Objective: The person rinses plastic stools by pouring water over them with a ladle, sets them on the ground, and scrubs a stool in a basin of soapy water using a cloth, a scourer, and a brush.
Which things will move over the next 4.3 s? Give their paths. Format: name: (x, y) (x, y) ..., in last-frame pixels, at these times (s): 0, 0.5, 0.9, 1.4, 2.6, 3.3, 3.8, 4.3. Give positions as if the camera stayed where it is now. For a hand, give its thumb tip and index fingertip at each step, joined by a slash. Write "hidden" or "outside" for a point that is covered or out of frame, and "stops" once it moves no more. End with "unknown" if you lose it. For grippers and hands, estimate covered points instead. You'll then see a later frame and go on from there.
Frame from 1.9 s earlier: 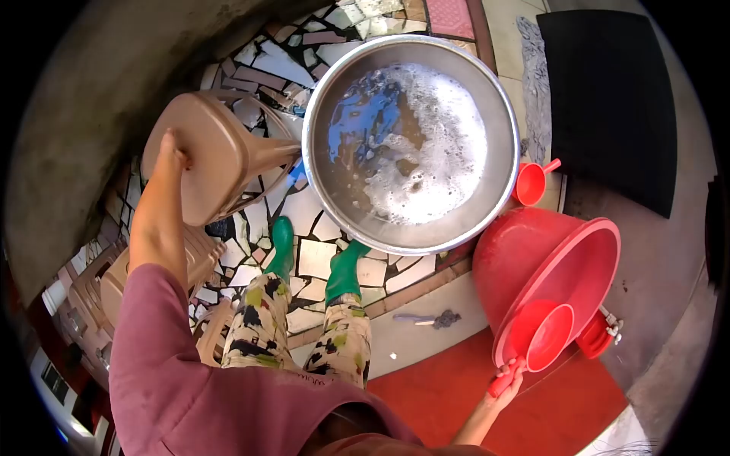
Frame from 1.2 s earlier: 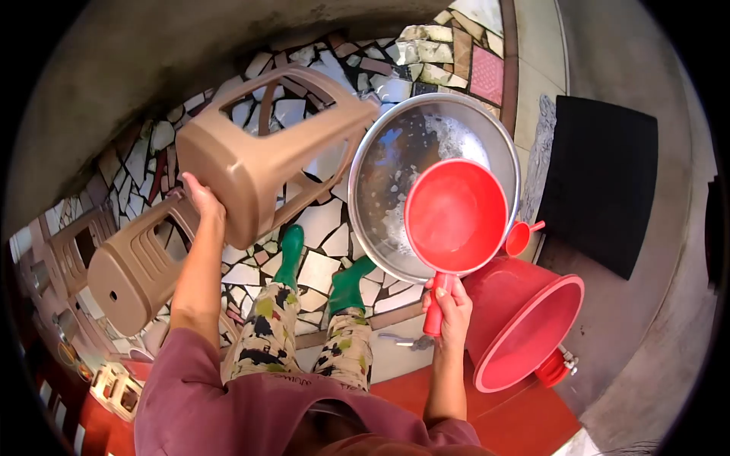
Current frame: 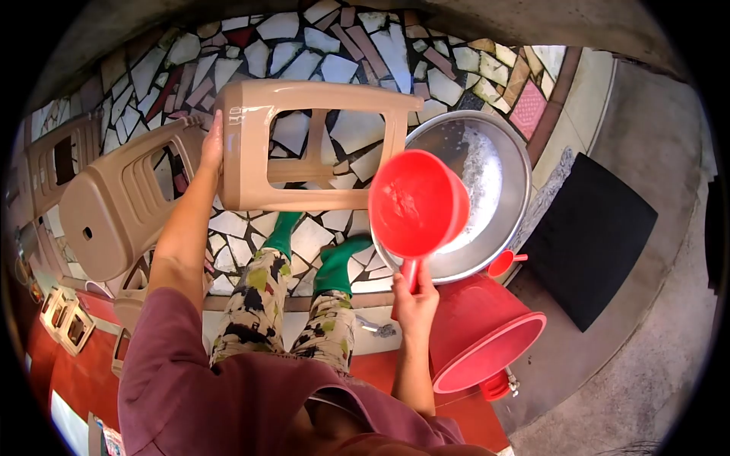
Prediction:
tan plastic stool: (308, 146) (318, 127) (328, 143) (326, 197) hidden hidden hidden hidden
red plastic ladle: (417, 205) (475, 233) (501, 329) (457, 357) (471, 371) stops
left hand: (218, 111)/(229, 119) (230, 87)/(242, 108) (253, 110)/(245, 110) (225, 232)/(182, 183) unknown
right hand: (396, 275)/(418, 255) (442, 281)/(462, 272) (480, 346)/(481, 342) (475, 374)/(463, 369) (432, 355)/(432, 344) (412, 356)/(411, 348) (437, 316)/(431, 317) (365, 312)/(365, 307)

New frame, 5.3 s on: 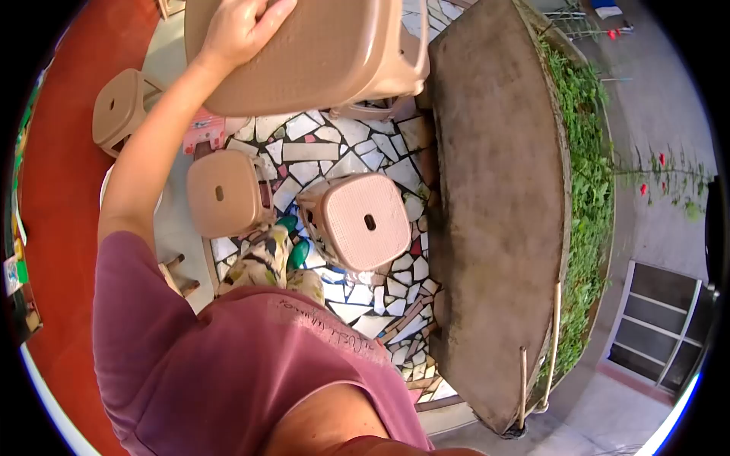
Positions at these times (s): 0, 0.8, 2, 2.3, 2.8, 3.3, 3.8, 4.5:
tan plastic stool: (308, 51) (307, 94) (294, 105) stops
tan plastic stool: (359, 221) (359, 221) (362, 228) (356, 225) (360, 225) (399, 254) (433, 372) (409, 316)
tan plastic stool: hidden hidden hidden hidden hidden hidden (392, 243) (369, 234)
left hand: (284, 5)/outside (320, 87)/(323, 72) (355, 175)/(346, 183) (351, 165)/(345, 181) (359, 174)/(352, 178) (412, 182)/(409, 196) (413, 224)/(407, 220) (363, 246)/(366, 223)
right hand: (374, 341)/(368, 338) (356, 318)/(359, 318) (385, 271)/(379, 266) (384, 266)/(379, 260) (391, 266)/(385, 264) (426, 315)/(422, 304) (418, 405)/(420, 395) (414, 356)/(414, 348)

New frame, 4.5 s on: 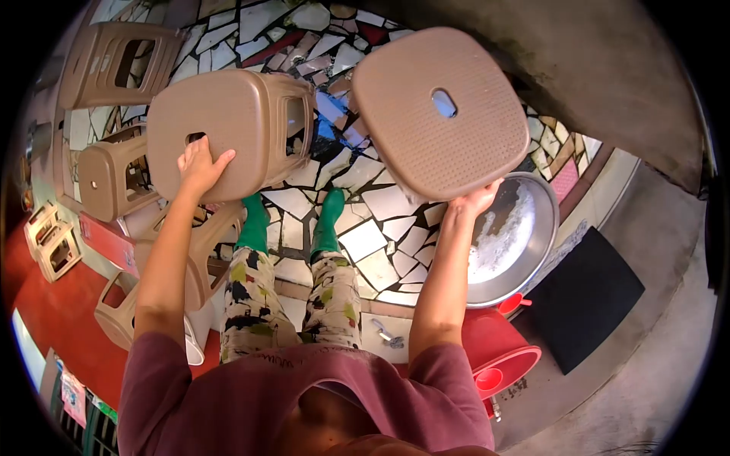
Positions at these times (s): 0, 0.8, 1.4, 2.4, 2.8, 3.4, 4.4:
tan plastic stool: (439, 114) (463, 133) stops
tan plastic stool: (222, 135) (219, 137) (206, 142) (76, 196) (144, 116) (320, 70) (335, 35)
tan plastic stool: hidden hidden hidden (197, 142) (197, 142) (197, 142) (207, 123)
left hand: (231, 155)/(203, 136) (147, 148)/(149, 149) (137, 148)/(156, 147) (27, 254)/(41, 231) (31, 173)/(58, 143) outside/(247, 11) (145, 138)/(161, 139)
right hand: (502, 175)/(492, 158) (286, 129)/(279, 132) (279, 121)/(270, 129) (28, 302)/(36, 201) (338, 229)/(349, 131) (428, 137)/(414, 119) (266, 111)/(268, 116)

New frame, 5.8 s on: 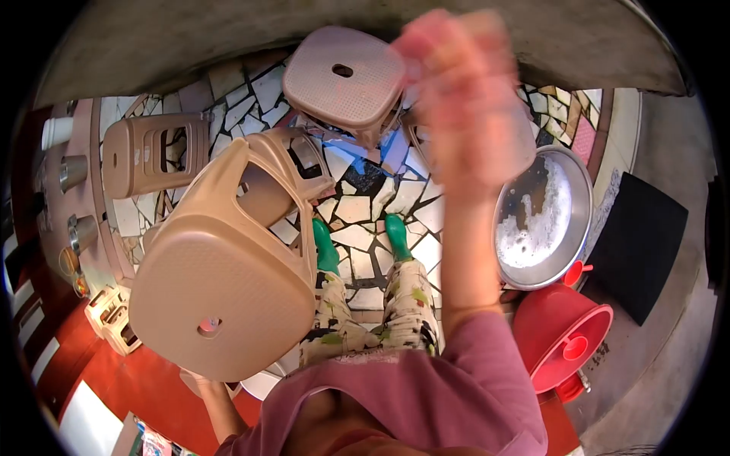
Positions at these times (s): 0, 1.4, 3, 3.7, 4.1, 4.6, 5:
tan plastic stool: (225, 279) (358, 345) hidden (471, 315) (554, 290) (609, 251) (572, 254)
left hand: (176, 350)/(183, 336) (313, 367)/(324, 359) unknown
right hand: (398, 127)/(411, 93) (616, 418)/(645, 400) unknown

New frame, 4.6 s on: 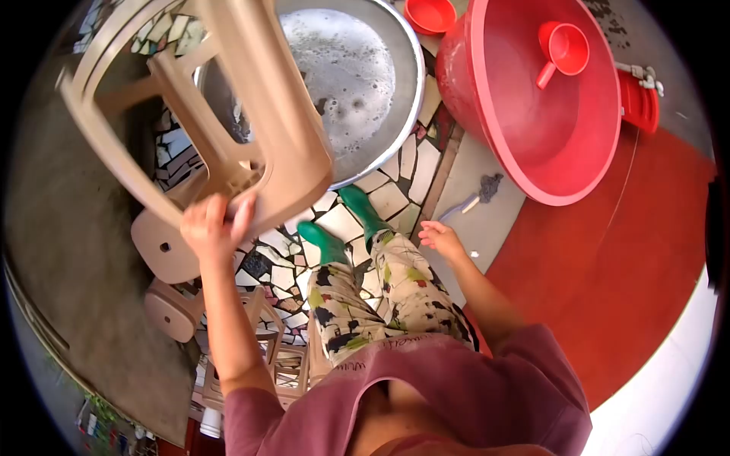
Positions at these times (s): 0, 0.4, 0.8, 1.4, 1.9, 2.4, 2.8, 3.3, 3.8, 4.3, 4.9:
tan plastic stool: (205, 108) (307, 87) (342, 102) (332, 101) (332, 101) (335, 107) (330, 97) (319, 104) (329, 101) (339, 109) (341, 106)
blue cloth: hidden hidden hidden hidden hidden hidden hidden (300, 119) (294, 123) (316, 140) (345, 144)
left hand: (250, 197)/(224, 217) (323, 125)/(300, 129) (367, 129)/(350, 131) (288, 204)/(284, 199) (272, 138)/(267, 140) (275, 130)/(273, 134) (279, 100)/(287, 101) (282, 97)/(295, 96) (293, 118)/(282, 105) (322, 139)/(318, 138) (347, 151)/(349, 144)
right hand: (425, 229)/(419, 223) (380, 202)/(375, 198) (367, 273)/(364, 265) (421, 318)/(421, 319) (386, 207)/(391, 205) (392, 110)/(383, 111) (402, 90)/(393, 93) (355, 119)/(373, 86) (376, 101)/(392, 76) (372, 96)/(390, 73) (374, 94)/(392, 72)

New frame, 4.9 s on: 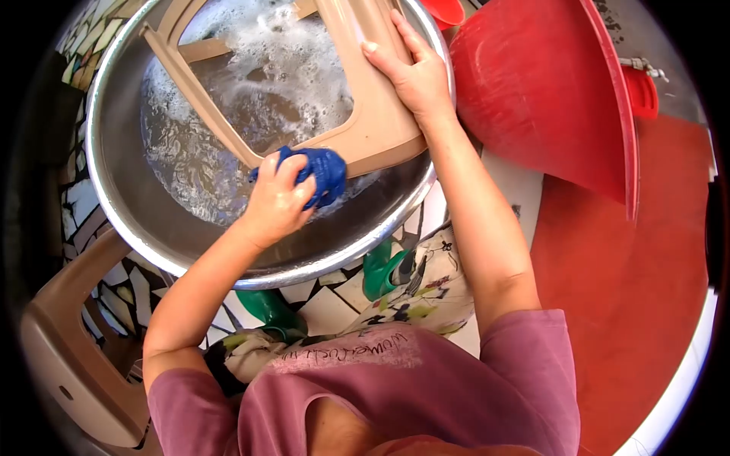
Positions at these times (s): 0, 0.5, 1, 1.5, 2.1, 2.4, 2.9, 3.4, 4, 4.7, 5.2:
tan plastic stool: (297, 85) (291, 98) (287, 105) (286, 100) (325, 75) (324, 64) (291, 76) (259, 92) (267, 74) (259, 111) (253, 125)
blue cloth: (310, 177) (298, 167) (299, 163) (311, 157) (258, 206) (258, 206) (258, 206) (258, 206) (258, 206) (258, 206) hidden
purple scrub brush: (487, 246) (487, 246) (487, 246) (487, 246) (487, 246) (487, 246) (486, 252) (375, 77) (384, 111) (397, 167) (394, 184)
left hand: (317, 191)/(319, 175) (313, 193)/(319, 170) (312, 193)/(328, 168) (332, 182)/(337, 163) (318, 149)/(296, 128) (319, 163)/(299, 151) (303, 154)/(272, 162) (266, 177)/(229, 188) (266, 179)/(225, 185) (269, 174)/(229, 172) (267, 176)/(229, 173)
right hand: (369, 50)/(399, 18) (349, 54)/(382, 15) (343, 58)/(378, 16) (368, 51)/(396, 9) (438, 52)/(455, 26) (495, 206)/(514, 201) (469, 257)/(477, 264) (394, 95)/(410, 71) (346, 88)/(357, 72) (402, 213)/(417, 181) (384, 236)/(393, 201)

